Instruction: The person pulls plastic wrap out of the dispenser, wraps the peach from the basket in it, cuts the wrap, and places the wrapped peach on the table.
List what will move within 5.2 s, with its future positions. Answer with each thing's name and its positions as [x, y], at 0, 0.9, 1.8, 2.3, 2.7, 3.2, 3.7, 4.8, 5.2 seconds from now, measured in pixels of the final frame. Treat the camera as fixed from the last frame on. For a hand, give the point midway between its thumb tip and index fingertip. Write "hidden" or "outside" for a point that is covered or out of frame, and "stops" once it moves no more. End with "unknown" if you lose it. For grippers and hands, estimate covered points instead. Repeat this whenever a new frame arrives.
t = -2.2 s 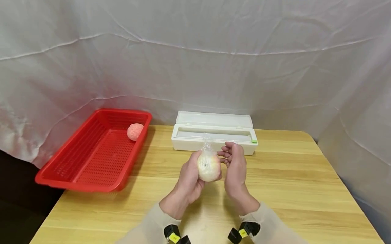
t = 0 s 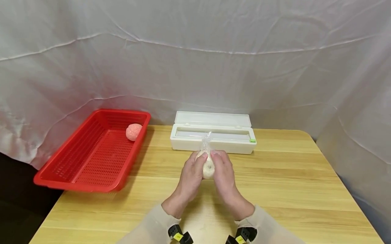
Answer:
pink and cream peach in plastic wrap: [207, 165] [206, 167] [202, 158] [204, 168] [201, 169] [199, 170] [199, 171] [200, 174] [200, 175]
left hand: [209, 152] [202, 149] [209, 155] [210, 165] [209, 168] [207, 169] [205, 170] [207, 174] [206, 173]
right hand: [212, 152] [215, 153] [216, 153] [224, 143] [224, 143] [224, 145] [223, 148] [216, 155] [222, 156]

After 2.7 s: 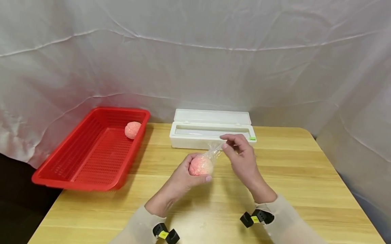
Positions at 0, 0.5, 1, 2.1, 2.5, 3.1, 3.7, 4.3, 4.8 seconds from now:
pink and cream peach in plastic wrap: [201, 167] [199, 169] [199, 169] [199, 172] [199, 173] [205, 180] [199, 181] stops
left hand: [209, 166] [207, 168] [205, 169] [206, 172] [206, 172] [211, 179] [205, 174] [201, 168] [197, 164]
right hand: [224, 142] [224, 143] [223, 147] [216, 153] [222, 154] [212, 156] [213, 147] [200, 163] [201, 163]

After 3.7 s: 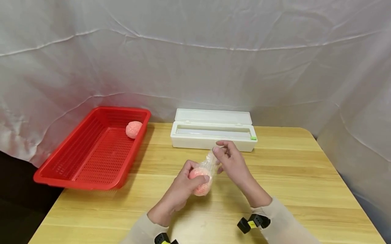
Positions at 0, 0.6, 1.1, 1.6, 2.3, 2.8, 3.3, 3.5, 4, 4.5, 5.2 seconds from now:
pink and cream peach in plastic wrap: [200, 181] [202, 183] [202, 181] [202, 183] [203, 184] [203, 179] [203, 176] [201, 171] [203, 169] [203, 169] [207, 171]
left hand: [206, 174] [202, 167] [198, 163] [206, 168] [208, 177] [211, 173] [208, 166] [205, 159] [207, 156] [206, 156] [207, 152]
right hand: [214, 147] [201, 163] [202, 163] [207, 167] [208, 170] [206, 163] [207, 155] [208, 152] [206, 156] [206, 158] [207, 153]

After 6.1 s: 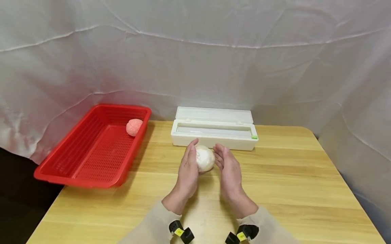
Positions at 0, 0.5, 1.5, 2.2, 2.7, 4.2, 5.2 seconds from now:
pink and cream peach in plastic wrap: [203, 159] [206, 162] [209, 159] [210, 163] [211, 161] [211, 159] [210, 162]
left hand: [198, 143] [204, 149] [206, 148] [210, 152] [208, 153] [205, 147] [205, 150]
right hand: [218, 146] [216, 144] [215, 145] [214, 149] [210, 152] [212, 153] [214, 151]

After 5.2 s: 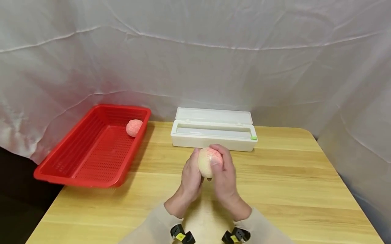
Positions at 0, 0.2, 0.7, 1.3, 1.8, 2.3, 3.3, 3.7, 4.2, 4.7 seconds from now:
pink and cream peach in plastic wrap: [210, 162] [211, 165] [211, 165] [211, 157] [206, 158] [206, 160] [210, 158] [209, 160] [212, 163] [253, 164]
left hand: [205, 150] [207, 149] [210, 155] [207, 149] [205, 156] [205, 158] [209, 158] [208, 160] [208, 160] [196, 173]
right hand: [214, 151] [214, 149] [215, 147] [210, 157] [211, 157] [213, 153] [215, 156] [212, 161] [213, 164] [254, 163]

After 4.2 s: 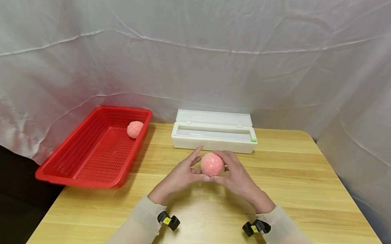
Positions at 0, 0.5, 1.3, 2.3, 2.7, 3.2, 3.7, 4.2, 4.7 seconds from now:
pink and cream peach in plastic wrap: [212, 165] [253, 166] [274, 156] [275, 162] [280, 161] [280, 161] [282, 161] stops
left hand: [208, 161] [197, 174] [196, 180] unknown
right hand: [213, 166] [254, 165] [276, 156] [276, 160] [280, 159] [281, 157] [275, 143] [258, 138] [255, 137]

